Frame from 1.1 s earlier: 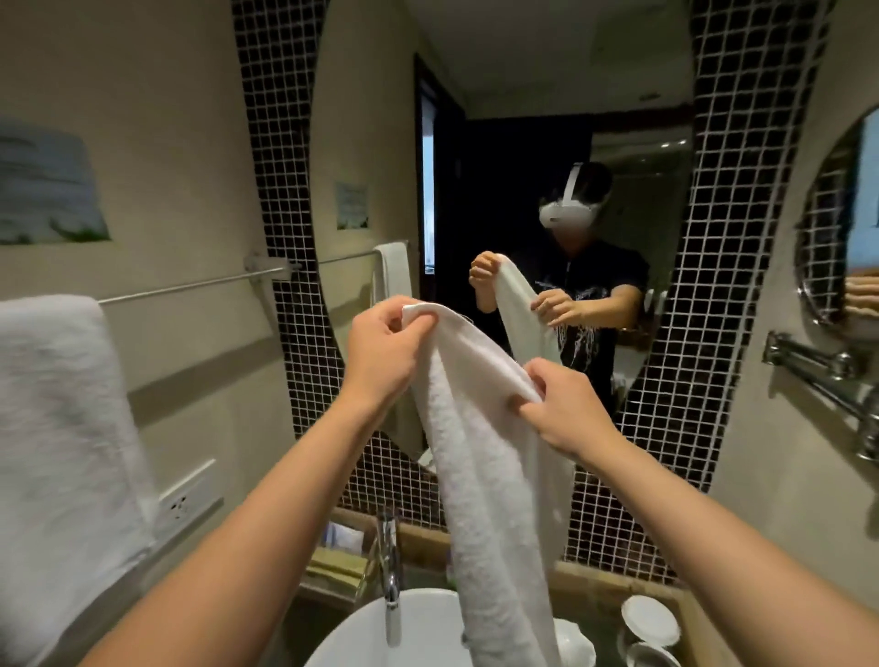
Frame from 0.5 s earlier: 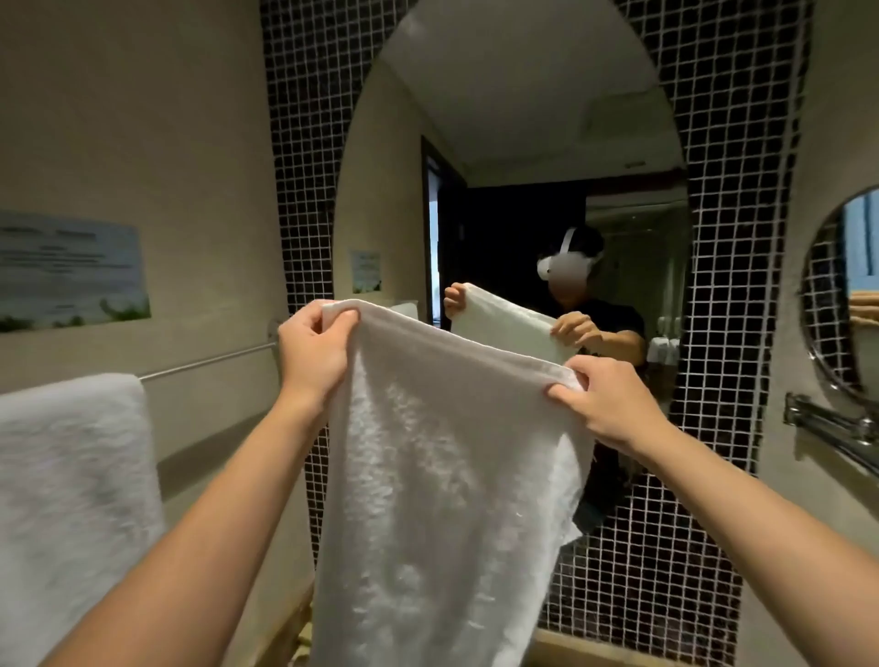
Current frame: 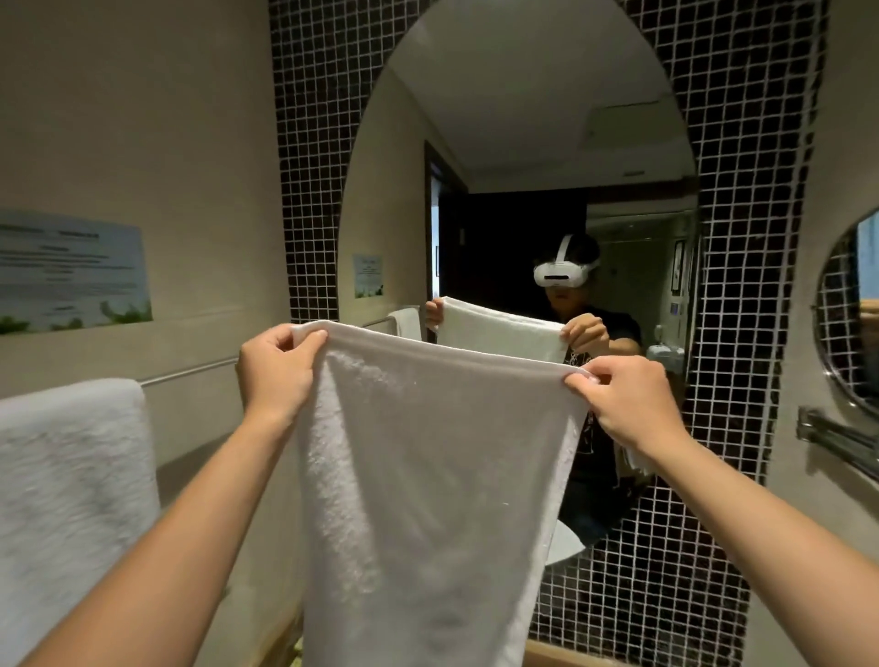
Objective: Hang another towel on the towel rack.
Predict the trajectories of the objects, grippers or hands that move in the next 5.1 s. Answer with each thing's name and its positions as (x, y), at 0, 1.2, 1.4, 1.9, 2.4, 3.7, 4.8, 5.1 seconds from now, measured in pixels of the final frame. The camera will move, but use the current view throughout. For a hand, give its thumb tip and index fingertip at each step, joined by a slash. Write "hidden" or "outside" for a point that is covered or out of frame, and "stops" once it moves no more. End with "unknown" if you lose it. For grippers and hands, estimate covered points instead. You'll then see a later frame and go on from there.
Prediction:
white hand towel: (429, 523) (452, 584) (455, 582) (436, 584) (431, 547) (296, 439) (258, 451) (247, 442)
left hand: (320, 330)/(313, 355) (454, 412)/(450, 427) (440, 419)/(438, 434) (426, 414)/(437, 445) (412, 465)/(429, 445) (236, 319)/(236, 288) (212, 358)/(209, 358) (191, 321)/(189, 322)
right hand: (567, 369)/(569, 381) (454, 402)/(457, 428) (450, 412)/(450, 434) (431, 432)/(446, 458) (461, 388)/(446, 387) (311, 296)/(306, 265) (284, 370)/(290, 361) (282, 361)/(292, 340)

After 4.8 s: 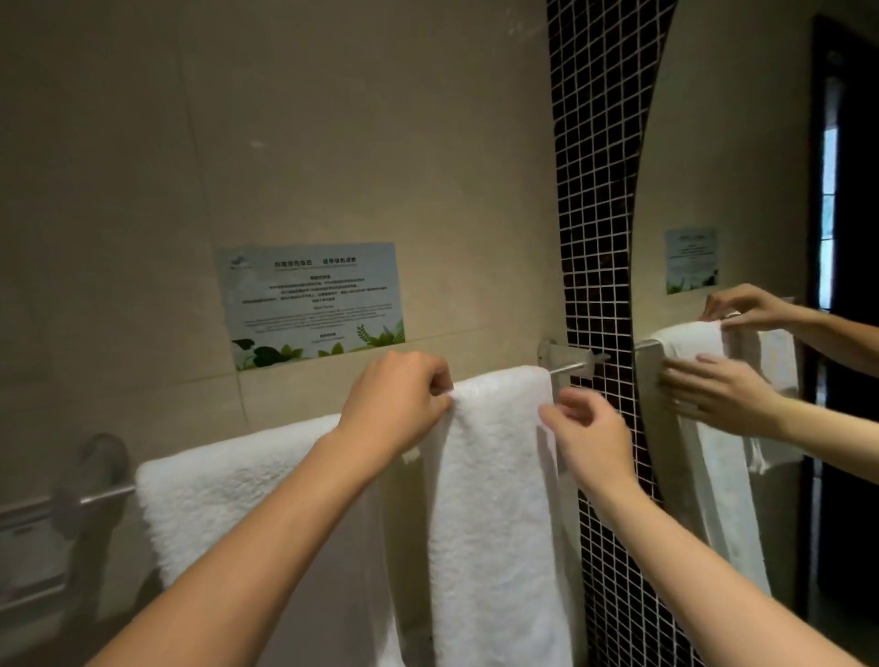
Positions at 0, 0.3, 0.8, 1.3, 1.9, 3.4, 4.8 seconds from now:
white hand towel: (497, 523) (486, 505) (510, 518) (491, 494) (494, 520) (480, 516) (444, 534)
left hand: (450, 391)/(448, 390) (431, 345)/(430, 346) (449, 411)/(417, 412) (431, 341)/(427, 341) (429, 408)/(446, 409) (368, 387)/(389, 389) (352, 438)/(373, 403)
right hand: (541, 409)/(552, 395) (539, 397)/(554, 367) (538, 368)/(557, 371) (524, 353)/(539, 334) (535, 405)/(552, 388) (510, 364)/(521, 367) (447, 408)/(432, 399)

